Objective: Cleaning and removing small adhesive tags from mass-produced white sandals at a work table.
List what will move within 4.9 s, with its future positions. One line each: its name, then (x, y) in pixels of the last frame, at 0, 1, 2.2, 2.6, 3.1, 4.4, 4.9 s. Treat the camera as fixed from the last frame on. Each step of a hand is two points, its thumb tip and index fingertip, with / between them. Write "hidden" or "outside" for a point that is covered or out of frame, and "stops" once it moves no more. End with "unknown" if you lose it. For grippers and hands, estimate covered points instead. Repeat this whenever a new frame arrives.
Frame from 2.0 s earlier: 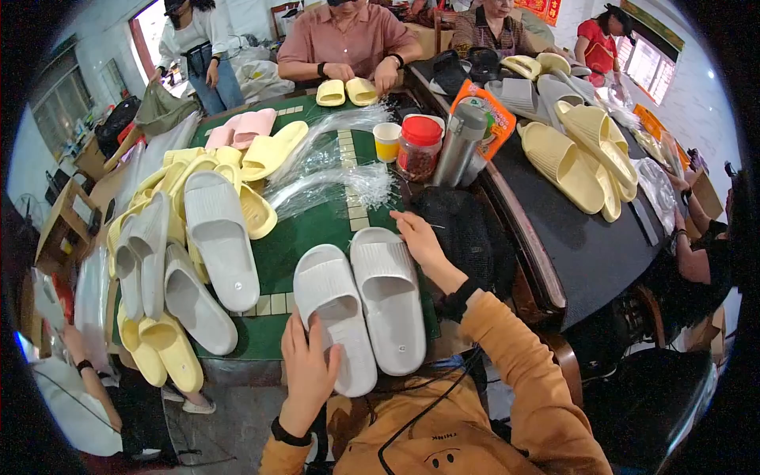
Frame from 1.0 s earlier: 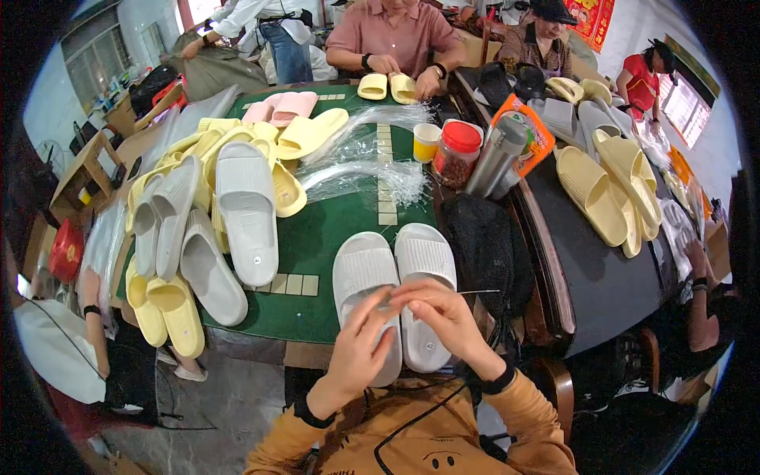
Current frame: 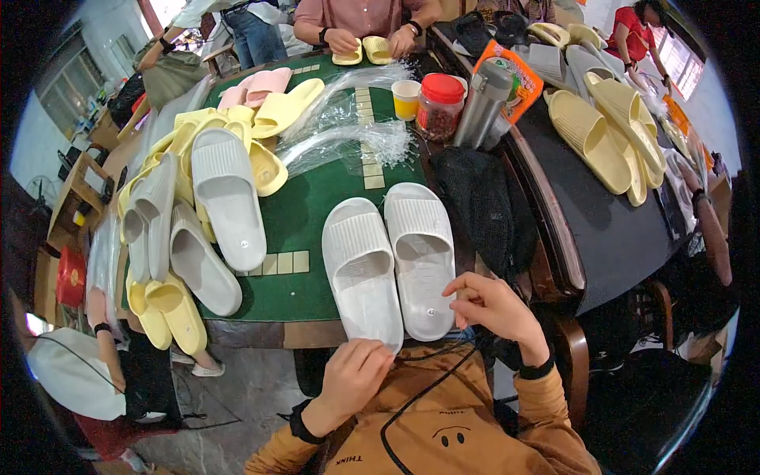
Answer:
thin clear plastic tag fastener: (456, 285) hidden hidden (403, 187) (371, 192) (377, 190) (380, 192)
left hand: (392, 359)/(388, 354) (405, 294)/(381, 255) (409, 272)/(384, 250) (408, 273)/(385, 250) (409, 277)/(387, 268) (376, 201)/(376, 189) (370, 195)/(368, 193)
right hand: (453, 309)/(448, 298) (393, 262)/(402, 233) (437, 205)/(438, 199) (408, 189)/(406, 180) (377, 194)/(370, 190) (387, 192)/(388, 187) (385, 190)/(387, 174)

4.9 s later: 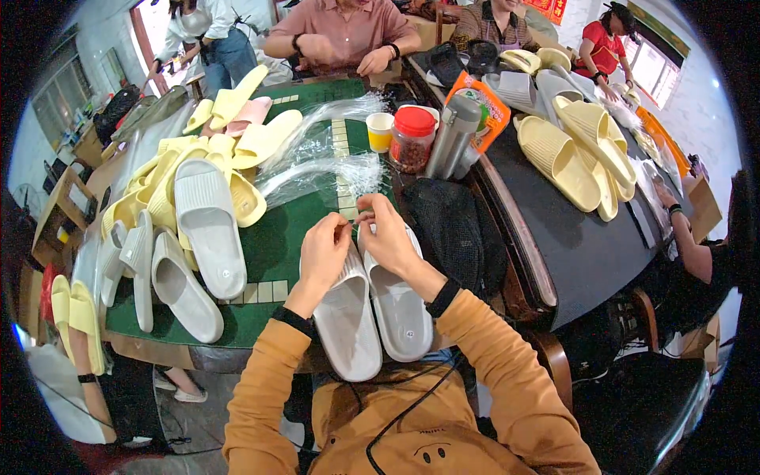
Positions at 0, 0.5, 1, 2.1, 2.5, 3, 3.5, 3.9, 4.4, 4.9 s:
right hand: (360, 221)/(362, 206) (364, 219)/(361, 217) (362, 221)/(363, 217) (357, 225)/(356, 222) (359, 225)/(357, 223) (358, 226)/(357, 223) (357, 228)/(358, 223) (359, 227)/(360, 223) stops

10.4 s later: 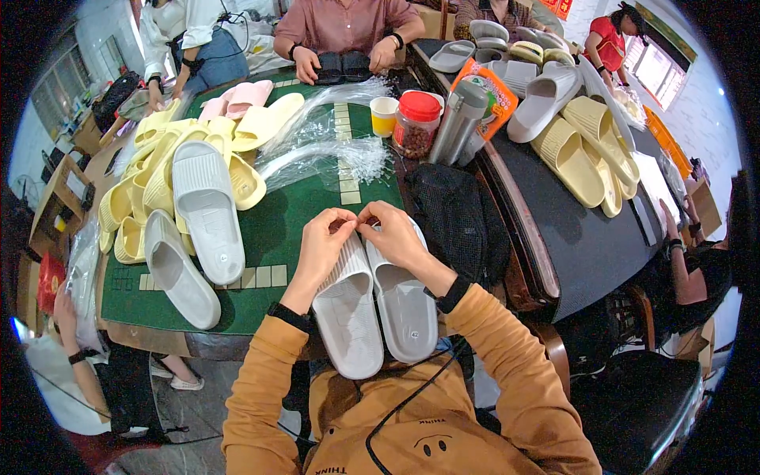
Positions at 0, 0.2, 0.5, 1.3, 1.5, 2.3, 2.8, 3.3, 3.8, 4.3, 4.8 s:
thin clear plastic tag fastener: (357, 222) (356, 221) (356, 221) (360, 219) (359, 220) (356, 219) (357, 220) (359, 220) (357, 220) (357, 219) (353, 206)
left hand: (352, 223)/(353, 222) (351, 223)/(352, 219) (351, 225)/(352, 221) (354, 223)/(355, 220) (354, 224)/(354, 221) (349, 221)/(351, 218) (351, 221)/(351, 221) (354, 225)/(352, 223) (350, 222)/(349, 221) (343, 218)/(347, 215) (334, 211)/(336, 206)
right hand: (361, 227)/(364, 222) (362, 224)/(364, 221) (361, 224)/(365, 221) (364, 223)/(367, 218) (365, 222)/(367, 218) (364, 220)/(366, 219) (364, 221)/(367, 218) (364, 220)/(368, 218) (364, 221)/(368, 218) (372, 215)/(376, 210) (375, 210)/(375, 207)

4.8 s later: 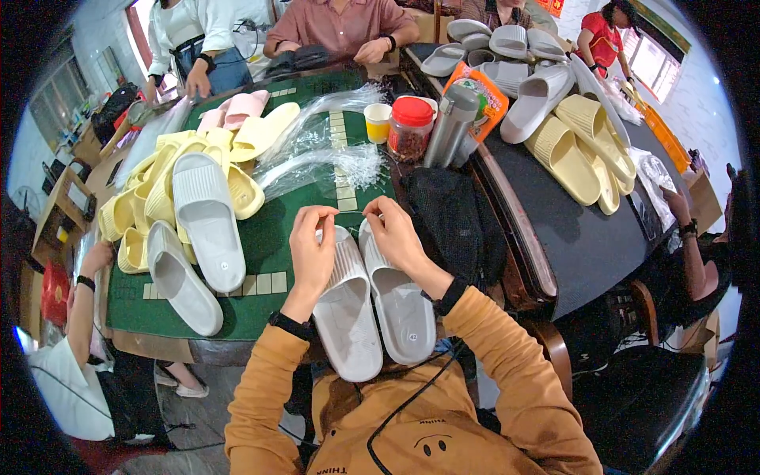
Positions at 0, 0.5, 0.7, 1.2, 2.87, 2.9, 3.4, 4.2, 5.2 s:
white ribbed slide sandal (right foot): (597, 95) (597, 95) (597, 95) (597, 95) (601, 93) (592, 92) (610, 64) (659, 128) (590, 177)
white ribbed slide sandal (left foot): (536, 102) (536, 102) (536, 102) (536, 102) (536, 102) (536, 102) (541, 103) (569, 172) (536, 186)
left hand: (332, 218)/(333, 213) (365, 318)/(366, 307) (372, 324)/(372, 300) (383, 319)/(378, 290) (381, 323)/(381, 290) (380, 323)/(379, 290) (385, 323)/(384, 290) (385, 323)/(383, 289) (391, 318)/(378, 287)
right hand: (372, 215)/(372, 213) (370, 217)/(368, 216) (369, 221)/(368, 219) (368, 219)/(367, 217) (629, 132)/(626, 141) (625, 129)/(626, 140) (645, 105)/(649, 124) (696, 216)/(691, 224) (611, 245)/(603, 255)

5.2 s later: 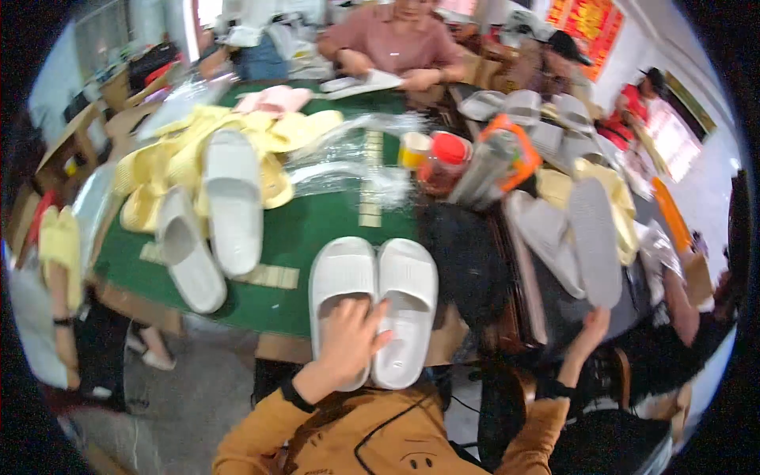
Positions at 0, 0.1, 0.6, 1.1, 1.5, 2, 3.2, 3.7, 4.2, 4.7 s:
white ribbed slide sandal (left foot): (342, 309) (339, 308) (187, 231) (111, 241) stops
white ribbed slide sandal (right foot): (404, 312) (400, 316) (247, 238) (144, 229) stops
white ribbed slide sandal (right foot): (595, 242) (598, 243) (595, 244) (593, 244) (605, 244) (479, 226) (408, 230) (385, 278) (395, 294) (397, 293)
white ribbed slide sandal (left foot): (545, 241) (549, 241) (545, 243) (545, 241) (552, 241) (415, 260) (321, 280) (319, 286) (340, 297) (343, 300)
left hand: (390, 336)/(384, 304) (389, 340)/(383, 305) (220, 264)/(207, 247) (169, 236)/(157, 213) (294, 306)/(297, 281) (385, 348)/(332, 274) (316, 310)/(302, 280) (313, 313)/(297, 282) (327, 324)/(319, 290) (328, 328)/(324, 293)
right hand: (602, 307)/(593, 314) (603, 308)/(597, 307) (606, 309)/(602, 303) (606, 302)/(601, 296) (635, 317)/(623, 316) (583, 324)/(546, 302) (442, 258)/(439, 247) (417, 310)/(417, 292) (421, 334)/(423, 311) (468, 286)/(456, 280)

